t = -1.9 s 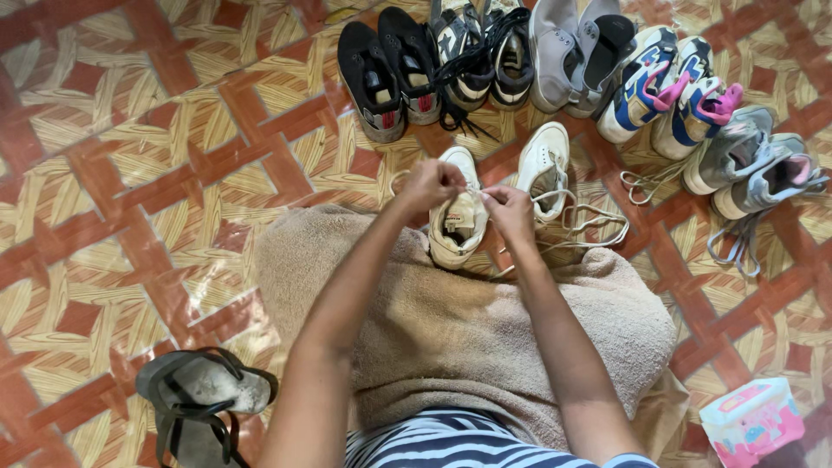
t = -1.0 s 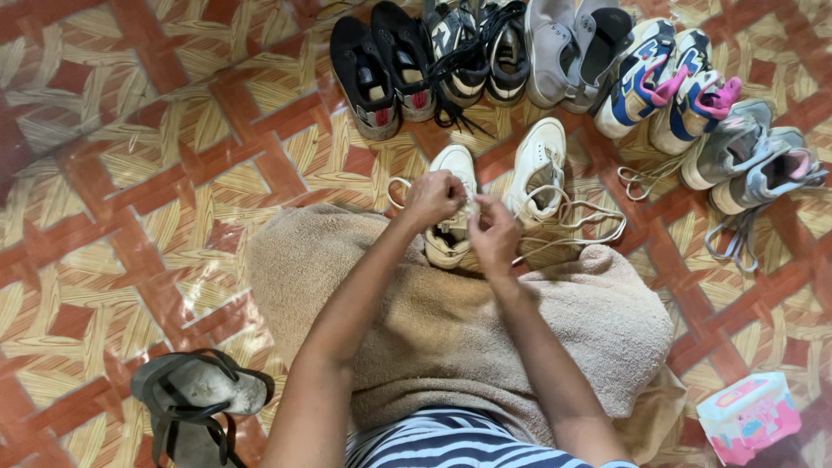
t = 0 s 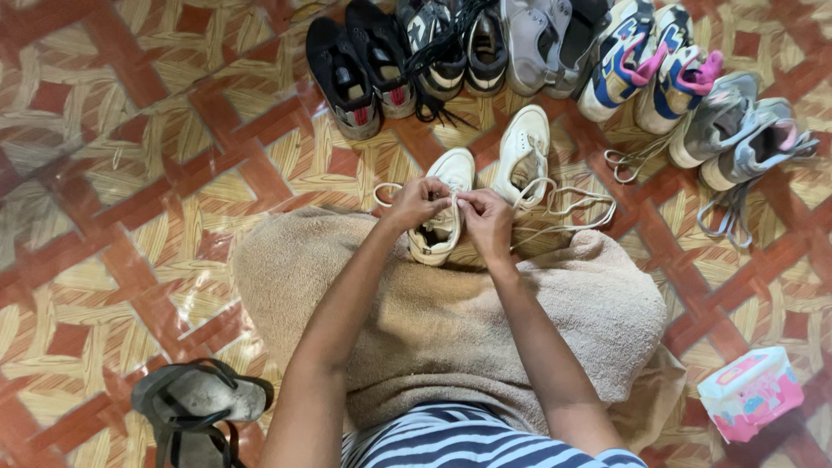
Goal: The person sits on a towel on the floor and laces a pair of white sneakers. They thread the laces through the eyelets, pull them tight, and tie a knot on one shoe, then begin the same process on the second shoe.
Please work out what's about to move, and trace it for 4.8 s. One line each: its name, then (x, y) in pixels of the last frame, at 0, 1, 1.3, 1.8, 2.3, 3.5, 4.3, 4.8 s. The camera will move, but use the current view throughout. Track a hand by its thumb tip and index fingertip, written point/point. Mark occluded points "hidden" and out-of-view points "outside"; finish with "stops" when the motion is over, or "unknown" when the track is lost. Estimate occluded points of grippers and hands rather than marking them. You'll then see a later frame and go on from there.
white shoelace: (454, 196) (483, 214) (493, 228) (467, 194) (486, 224) (480, 211) (478, 199) (477, 196)
left hand: (449, 206)/(448, 203) (455, 198)/(449, 195) (452, 177)/(449, 186) (451, 193)/(429, 172) (444, 188)/(431, 185) stops
right hand: (462, 204)/(463, 196) (553, 247)/(553, 246) (570, 276)/(569, 276) (479, 211)/(480, 201) (515, 259)/(513, 259) (562, 173)/(551, 179) (491, 187)/(488, 186) (496, 193)/(497, 201)

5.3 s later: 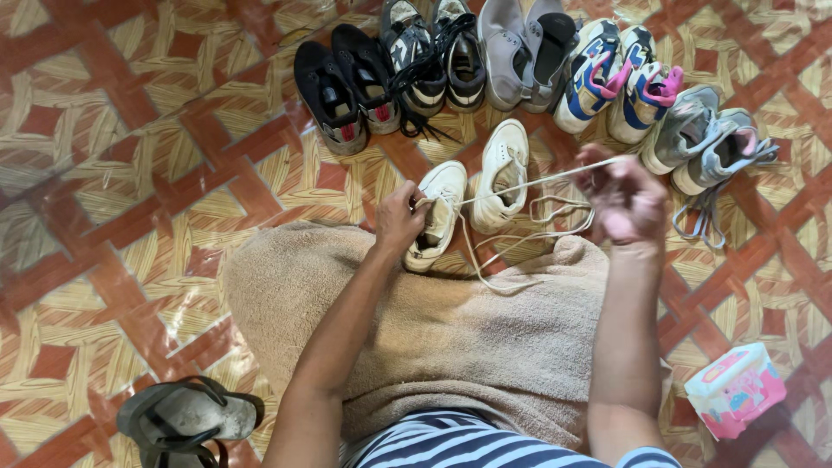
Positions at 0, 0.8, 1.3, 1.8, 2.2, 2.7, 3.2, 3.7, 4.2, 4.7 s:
white shoelace: (501, 192) (534, 190) (535, 187) (533, 193) (532, 190) (524, 199) (429, 202) (427, 200) stops
left hand: (429, 205)/(419, 201) (429, 204)/(420, 200) (429, 204)/(418, 200) (428, 204)/(418, 200) (428, 204)/(418, 200) (426, 201)/(416, 199) (417, 198)/(415, 199) stops
right hand: (629, 162)/(622, 174) (688, 153)/(721, 144) (716, 164)/(721, 152) (733, 158)/(731, 160) (732, 161)/(733, 152) (699, 146)/(701, 148) (427, 204)/(428, 197) (435, 206)/(437, 203) stops

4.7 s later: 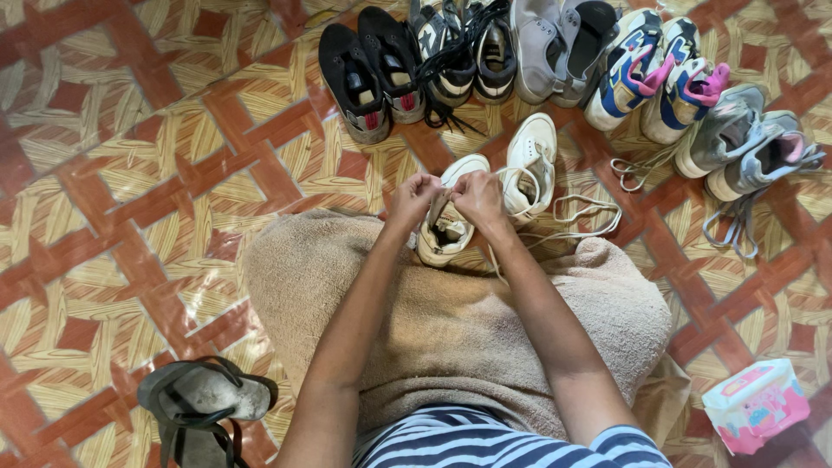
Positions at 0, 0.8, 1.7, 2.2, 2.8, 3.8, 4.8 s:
white shoelace: (446, 191) (459, 188) (407, 184) (384, 184) (463, 187) (472, 197) (486, 201)
left hand: (435, 186)/(438, 185) (404, 181)/(408, 183) (304, 166)/(310, 162) (247, 164)/(243, 162) (455, 193)/(459, 189) (466, 195)/(463, 194) (448, 171)/(443, 172)
right hand: (461, 194)/(458, 191) (493, 186)/(485, 177) (476, 203)/(474, 179) (464, 200)/(469, 194) (481, 203)/(479, 198) (477, 204)/(477, 198) (541, 215)/(536, 215)

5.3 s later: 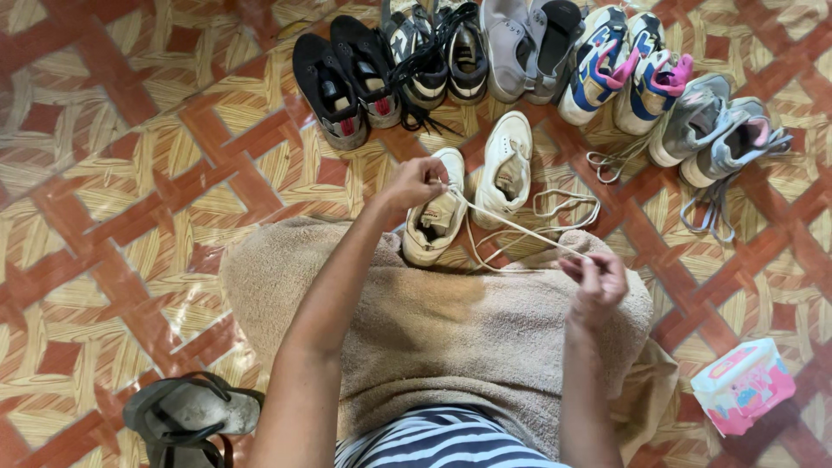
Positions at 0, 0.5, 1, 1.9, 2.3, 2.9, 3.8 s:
white shoelace: (487, 213) (475, 227) (461, 217) (460, 198) (487, 188) (464, 199) (427, 186)
left hand: (446, 191)/(445, 189) (434, 196)/(432, 186) (419, 186)/(422, 178) (430, 185)/(425, 181) (426, 191)/(420, 183) (417, 184)/(416, 178) (414, 188)/(411, 180)
right hand: (588, 259)/(584, 259) (593, 290)/(584, 289) (462, 207)/(465, 188) (502, 208)/(499, 215) (618, 158)/(592, 175) (515, 156)/(515, 143) (430, 187)/(434, 186)

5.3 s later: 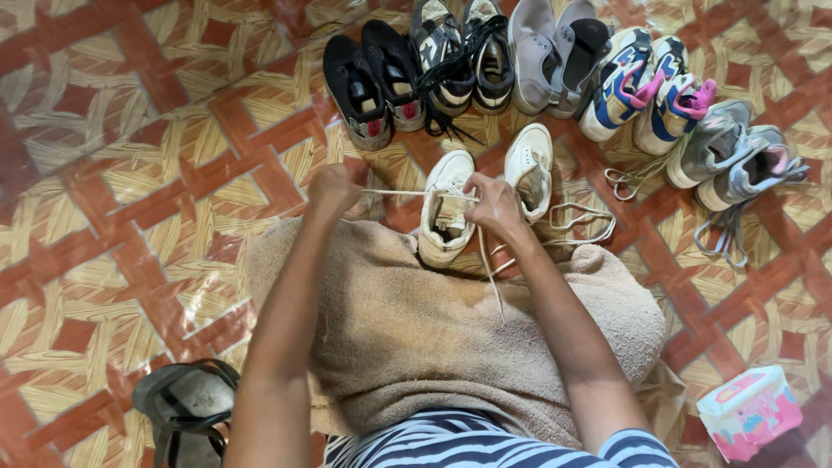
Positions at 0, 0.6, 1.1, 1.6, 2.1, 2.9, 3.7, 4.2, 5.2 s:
white shoelace: (422, 194) (399, 196) (445, 189) (464, 187) (470, 173) (470, 151) (481, 152) (465, 166) (462, 167)
left hand: (349, 189)/(345, 185) (291, 190)/(285, 187) (447, 195)/(437, 181) (435, 197)/(428, 201) (455, 145)/(455, 161) (452, 167)/(476, 172) (453, 171)/(467, 162) (457, 169)/(454, 167) (459, 170)/(454, 166)
right hand: (473, 213)/(469, 194) (470, 213)/(469, 190) (480, 218)/(485, 204) (494, 224)/(490, 225) (505, 154)/(483, 157) (483, 135)/(478, 129) (496, 153)/(496, 151) (473, 167)/(467, 161) (469, 177)/(468, 166)

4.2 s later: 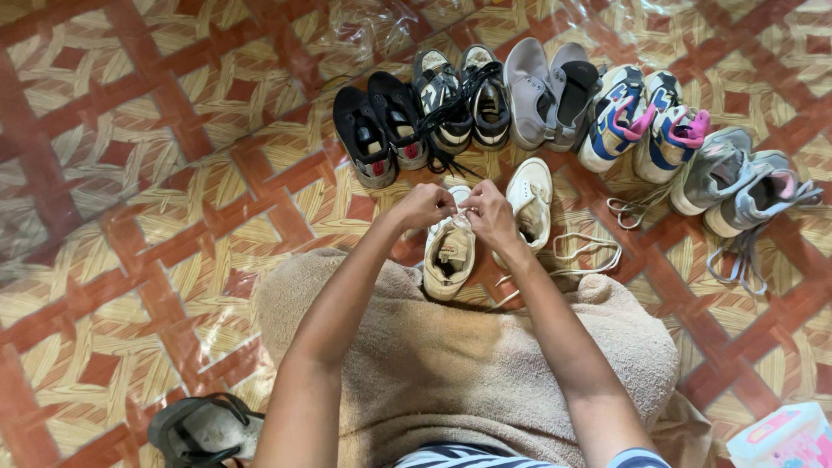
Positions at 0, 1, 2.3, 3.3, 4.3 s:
left hand: (452, 214)/(451, 212) (454, 215)/(449, 212) (445, 208)/(428, 217) (450, 215)/(450, 207) (445, 210)/(440, 202)
right hand: (468, 211)/(462, 206) (465, 221)/(463, 211) (482, 204)/(475, 206) (459, 203)/(450, 212) (452, 219)/(452, 214)

